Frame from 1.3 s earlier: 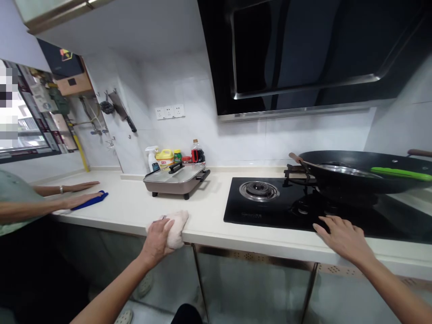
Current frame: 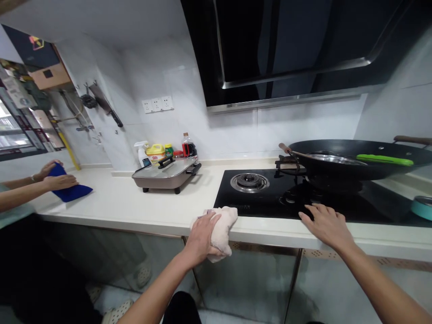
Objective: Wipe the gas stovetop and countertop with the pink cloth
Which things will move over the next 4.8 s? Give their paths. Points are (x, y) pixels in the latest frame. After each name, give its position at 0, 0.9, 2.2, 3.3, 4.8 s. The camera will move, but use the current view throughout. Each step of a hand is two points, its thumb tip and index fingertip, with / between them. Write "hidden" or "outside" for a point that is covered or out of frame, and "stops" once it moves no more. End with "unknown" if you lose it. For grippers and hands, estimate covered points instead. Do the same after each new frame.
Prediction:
pink cloth: (220, 231) (257, 215) (251, 198) (263, 212) (227, 211)
left hand: (222, 255)/(221, 216) (279, 216)/(262, 199) (264, 197)/(258, 189) (275, 217)/(275, 204) (240, 212)/(234, 199)

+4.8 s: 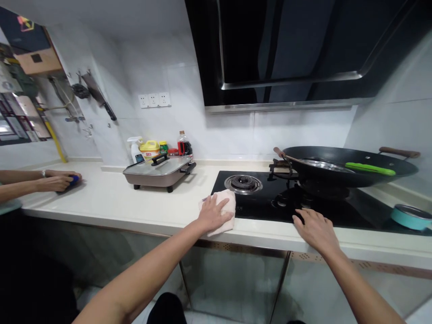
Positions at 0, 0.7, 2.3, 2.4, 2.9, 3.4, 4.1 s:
pink cloth: (219, 212) (267, 221) (184, 223) (199, 225) (263, 227) (248, 233) (293, 237)
left hand: (232, 213)/(227, 200) (291, 234)/(281, 211) (177, 236)/(178, 218) (192, 239)/(194, 220) (259, 237)/(262, 224) (217, 210)/(221, 204) (218, 215)/(220, 208)
right hand: (295, 216)/(296, 210) (298, 216)/(297, 211) (300, 232)/(295, 225) (301, 231)/(296, 225) (251, 245)/(250, 226) (234, 238)/(234, 222) (285, 248)/(281, 228)

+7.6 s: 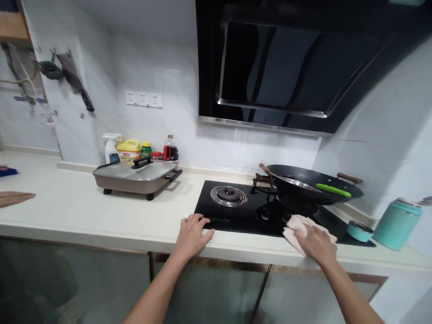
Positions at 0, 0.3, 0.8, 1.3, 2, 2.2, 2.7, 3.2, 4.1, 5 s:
pink cloth: (307, 234) (249, 234) (228, 233) (228, 238) (228, 246) (232, 246) (233, 248) (271, 250) (141, 240) (245, 250)
left hand: (210, 229)/(209, 222) (214, 226)/(211, 222) (208, 223)/(206, 219) (209, 228)/(208, 222) (214, 236)/(217, 225) (232, 274)/(239, 242) (230, 264)/(242, 242) (274, 255)/(282, 246) (131, 251)/(138, 232) (244, 256)/(244, 244)
right hand: (298, 228)/(301, 222) (241, 233)/(243, 218) (226, 235)/(224, 222) unknown

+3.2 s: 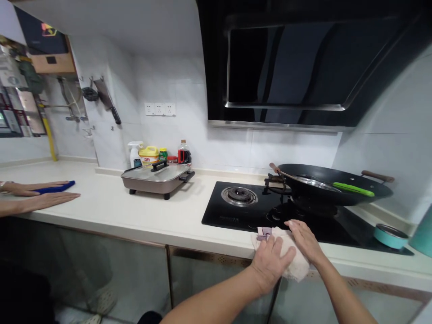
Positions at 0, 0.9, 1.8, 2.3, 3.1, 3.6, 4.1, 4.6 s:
pink cloth: (282, 251) (160, 234) (254, 249) (229, 247) (157, 233) (224, 242) (228, 245) (183, 239)
left hand: (285, 256)/(293, 248) (152, 243)/(157, 226) (253, 255)/(254, 243) (227, 257)/(230, 242) (157, 246)/(159, 225) (224, 265)/(226, 233) (223, 264)/(229, 236) (176, 259)/(183, 229)
right hand: (290, 223)/(283, 225) (278, 233)/(280, 226) (280, 234)/(281, 226) stops

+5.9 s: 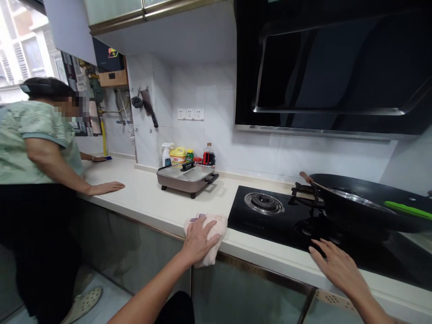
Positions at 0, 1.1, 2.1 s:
pink cloth: (207, 236) (221, 230) (228, 199)
left hand: (215, 236)/(214, 223) (233, 229)/(233, 215) (238, 197)/(235, 190)

